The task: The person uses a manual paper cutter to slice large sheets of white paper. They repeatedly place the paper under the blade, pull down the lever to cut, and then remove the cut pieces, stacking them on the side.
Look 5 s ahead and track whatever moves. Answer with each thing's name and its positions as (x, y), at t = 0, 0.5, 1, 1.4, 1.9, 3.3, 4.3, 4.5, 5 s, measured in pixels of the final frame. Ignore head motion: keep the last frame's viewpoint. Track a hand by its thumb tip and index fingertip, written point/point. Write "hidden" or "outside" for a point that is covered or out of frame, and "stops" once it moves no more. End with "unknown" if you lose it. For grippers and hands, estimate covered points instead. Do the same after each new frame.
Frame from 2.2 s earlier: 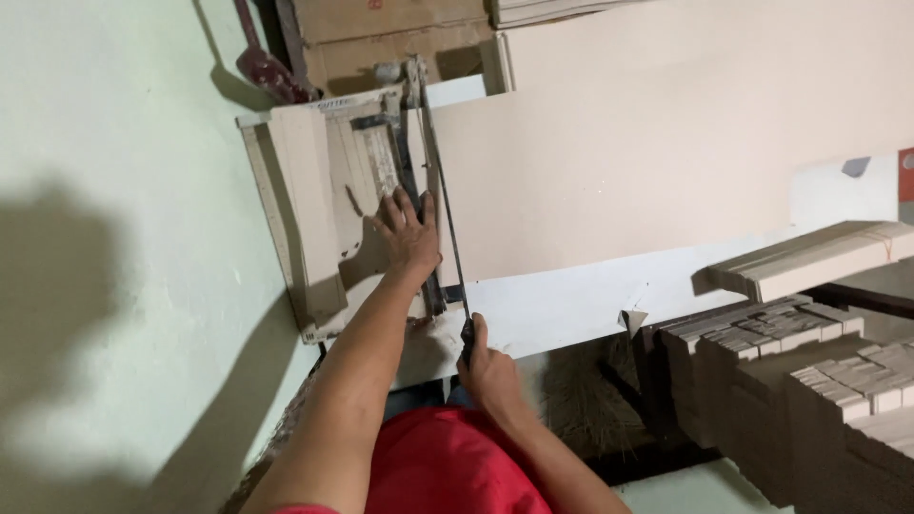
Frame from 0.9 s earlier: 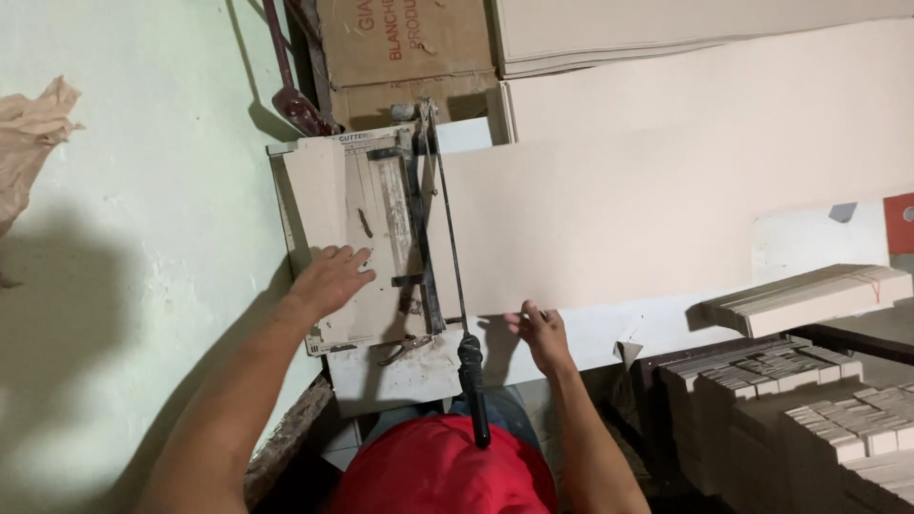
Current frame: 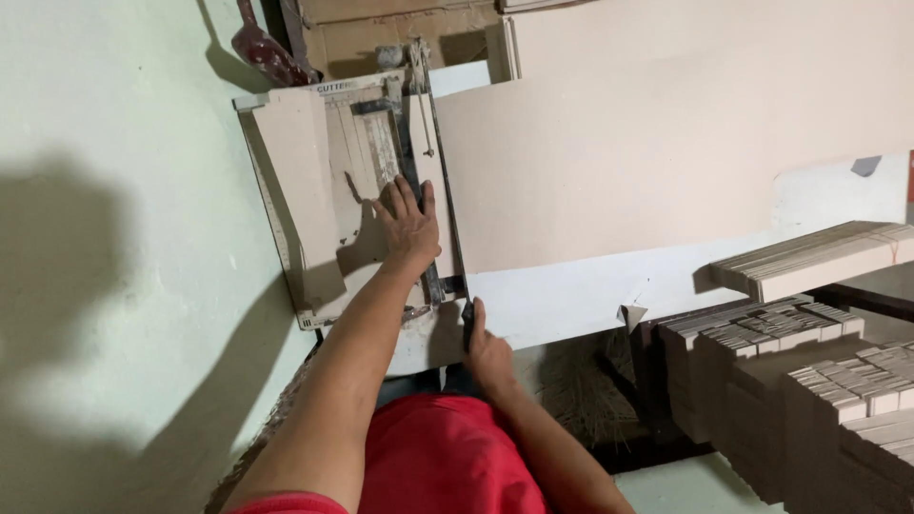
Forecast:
paper cutter blade lever with black handle: (456, 236) (459, 259) stops
large beige paper sheet: (611, 168) (611, 168) (611, 168) (603, 187) (592, 169) (612, 170) (612, 170) (612, 170) (625, 167)
pile of loose paper strips: (301, 193) (301, 193) (303, 207) (310, 191) (312, 192) (312, 192) (320, 200) (308, 183) (309, 182)
cut paper strip: (431, 178) (432, 210) (304, 199) hidden hidden hidden hidden hidden hidden
cut paper strip: hidden hidden hidden hidden hidden (431, 207) (317, 185) hidden hidden
left hand: (437, 251)/(425, 186) (443, 272)/(441, 282) (360, 255)/(349, 210) (330, 203)/(288, 149) (443, 250)/(427, 187) (450, 282)/(442, 286) (351, 229)/(304, 183) (341, 222)/(294, 182) (347, 230)/(294, 188)
right hand: (469, 346)/(480, 302) (480, 349)/(485, 305) (555, 259)/(565, 265) (563, 276)/(567, 281) (523, 260)/(516, 277) (505, 304)/(502, 295) (449, 237)/(439, 221) (459, 231)/(452, 216) (637, 244)/(656, 237)

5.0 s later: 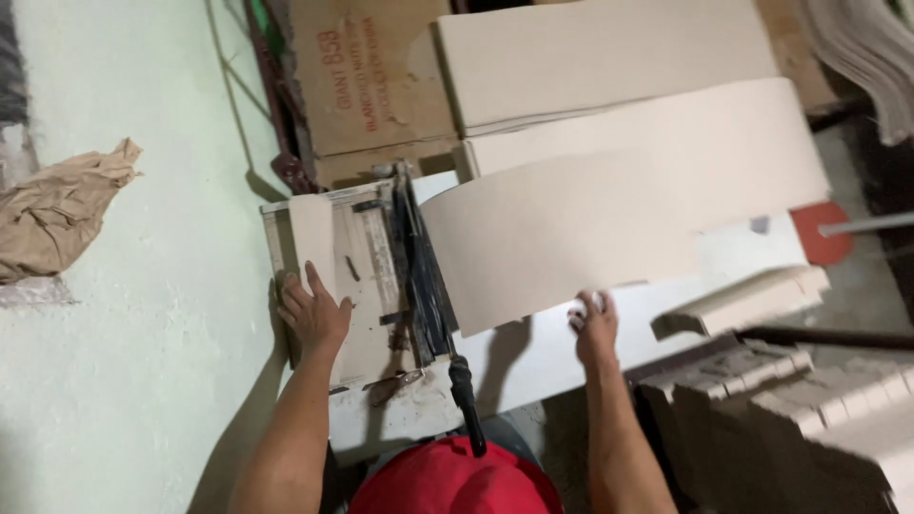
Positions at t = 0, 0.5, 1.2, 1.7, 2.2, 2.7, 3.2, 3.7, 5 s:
large beige paper sheet: (560, 236) (650, 250) (610, 235) (570, 274) (539, 263) (533, 241) (524, 235) (524, 235) (518, 240)
left hand: (347, 301)/(306, 269) (383, 345)/(351, 315) (414, 463)/(391, 442) (401, 441)/(392, 416) (419, 386)/(417, 368) (434, 313)/(416, 271) (423, 322)/(410, 265) (417, 287)/(413, 287) (426, 311)/(410, 262)
right hand: (585, 296)/(600, 292) (794, 243)/(762, 239) (617, 292)/(631, 292) (540, 345)/(550, 354) (487, 344)/(493, 353) (479, 327)/(476, 340) (435, 405)/(458, 356) (445, 384)/(469, 342) (478, 329)/(479, 343)

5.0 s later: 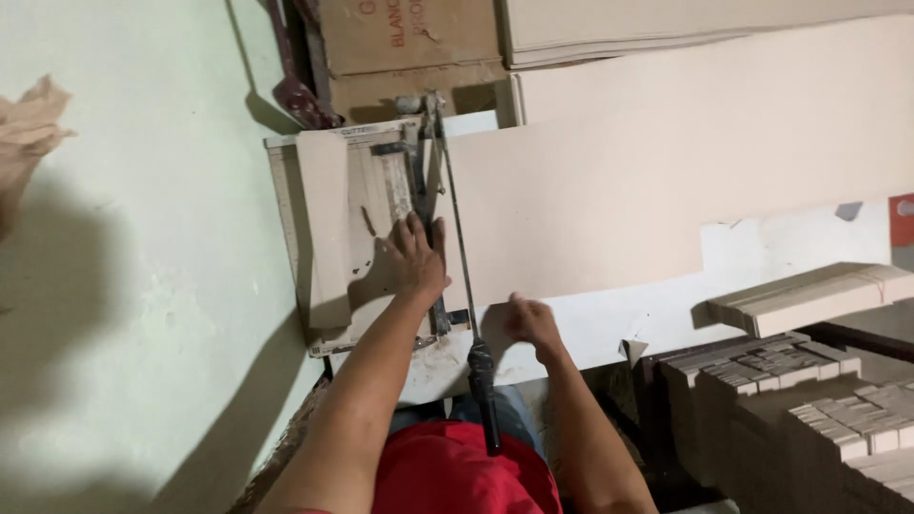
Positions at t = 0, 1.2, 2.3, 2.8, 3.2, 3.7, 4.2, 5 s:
paper cutter blade lever with black handle: (467, 286) (467, 286) (464, 271) (463, 264) (466, 282) stops
large beige paper sheet: (568, 207) (573, 217) (573, 217) (573, 217) (573, 217) (573, 217) (571, 239) (554, 220)
cut paper strip: hidden hidden hidden (444, 225) (448, 230) (328, 240) hidden hidden
left hand: (453, 276)/(439, 219) (400, 304)/(401, 306) (446, 287)/(440, 224) (448, 288)/(438, 223) (435, 269)/(456, 242) (380, 296)/(376, 283) (340, 228)/(299, 184) (443, 283)/(433, 230)
right hand: (507, 302)/(506, 315) (542, 297)/(557, 304) (443, 389)/(480, 329) (469, 380)/(481, 337) (459, 385)/(489, 335) (531, 323)/(535, 320) (558, 308)/(559, 321) (463, 383)/(479, 327)

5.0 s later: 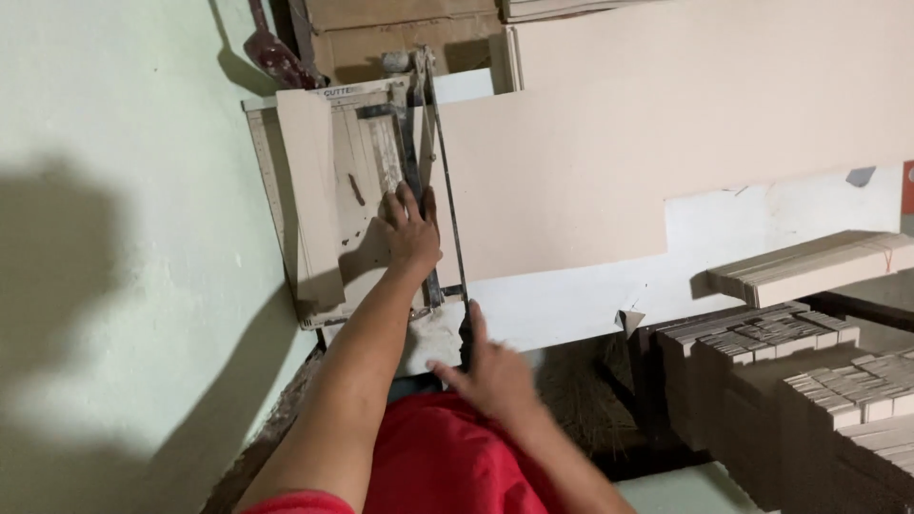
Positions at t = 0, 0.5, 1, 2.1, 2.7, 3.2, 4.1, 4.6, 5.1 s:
large beige paper sheet: (550, 181) (550, 181) (550, 181) (550, 181) (550, 181) (550, 181) (533, 188) (529, 181) (529, 181)
cut paper strip: hidden (435, 193) (430, 232) hidden hidden hidden hidden hidden hidden
cut paper strip: hidden hidden hidden hidden (439, 188) (330, 190) hidden hidden hidden
left hand: (437, 253)/(427, 197) (438, 253)/(429, 192) (435, 284)/(432, 295) (440, 252)/(427, 188) (433, 245)/(455, 223) (370, 256)/(375, 254) (436, 249)/(428, 201) (434, 255)/(428, 191) (438, 262)/(461, 230)
right hand: (458, 355)/(475, 298) (470, 341)/(476, 300) (505, 311)/(499, 305) (477, 310)/(494, 288) (461, 347)/(484, 306) (453, 265)/(445, 252) (522, 268)/(521, 281) (439, 351)/(479, 300) (466, 341)/(484, 304)

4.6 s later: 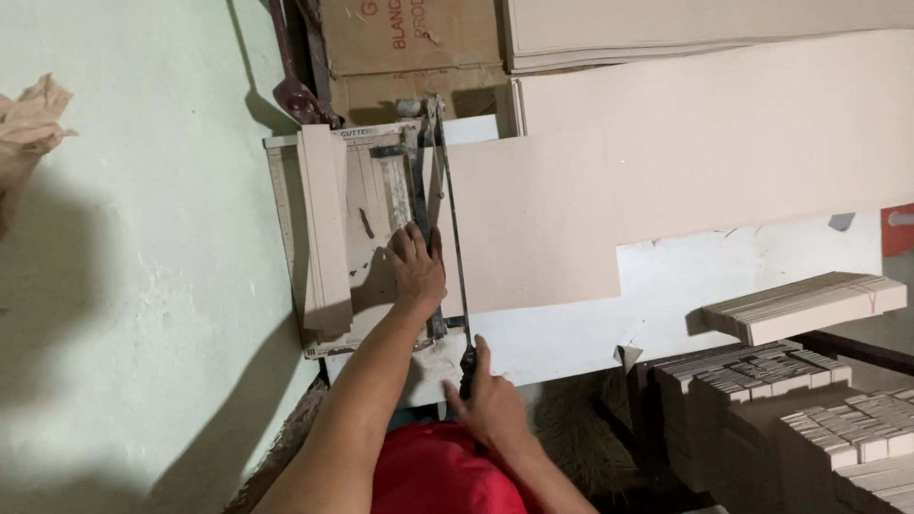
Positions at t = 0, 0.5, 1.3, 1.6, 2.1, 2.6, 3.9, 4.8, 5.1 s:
large beige paper sheet: (528, 223) (528, 223) (519, 230) (520, 227) (530, 222) (530, 222) (508, 219) (514, 229) (514, 229)
cut paper strip: hidden (445, 229) (321, 224) hidden hidden hidden hidden hidden hidden
cut paper strip: hidden hidden hidden hidden (444, 222) (437, 250) hidden hidden hidden
cut paper strip: hidden hidden hidden hidden hidden hidden hidden (437, 246) (342, 236)
left hand: (440, 289)/(436, 229) (444, 296)/(466, 266) (363, 271)/(377, 261) (457, 300)/(437, 245) (447, 298)/(437, 233) (442, 314)/(442, 316) (444, 291)/(428, 238) (457, 308)/(446, 317) (357, 309)/(367, 302)
right hand: (444, 384)/(482, 335) (472, 375)/(488, 339) (520, 304)/(520, 313) (512, 303)/(505, 322) (465, 375)/(478, 335) (507, 357)/(494, 342) (500, 308)/(498, 322) (499, 360)/(492, 341) (513, 335)/(515, 330)

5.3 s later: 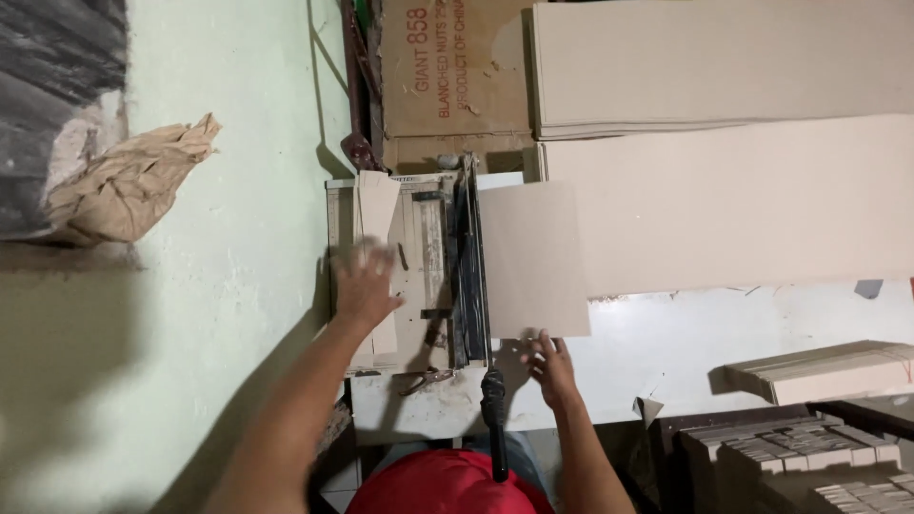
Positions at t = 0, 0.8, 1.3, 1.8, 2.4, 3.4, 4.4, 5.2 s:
paper cutter blade lever with black handle: (487, 321) (487, 321) (481, 302) (485, 309) (484, 320) (484, 301) (486, 320) (486, 320)
large beige paper sheet: (533, 261) (512, 265) (519, 257) (519, 257) (527, 280) (510, 267) stops
cut paper strip: hidden hidden hidden (472, 259) (353, 251) (349, 243) (349, 243) hidden
cut paper strip: hidden hidden hidden hidden hidden hidden (457, 278) (377, 234)
left hand: (404, 301)/(390, 254) (459, 307)/(452, 256) (462, 316)/(460, 258) (468, 305)/(477, 266) (383, 303)/(387, 300) (456, 317)/(463, 262) (468, 335)/(469, 335) (383, 257)/(357, 217)
right hand: (543, 332)/(539, 339) (518, 334)/(512, 351) (475, 394)/(499, 353) (476, 397)/(503, 363) (550, 344)/(550, 353) (476, 404)/(497, 366) (507, 387)/(509, 353) (516, 328)/(550, 305)

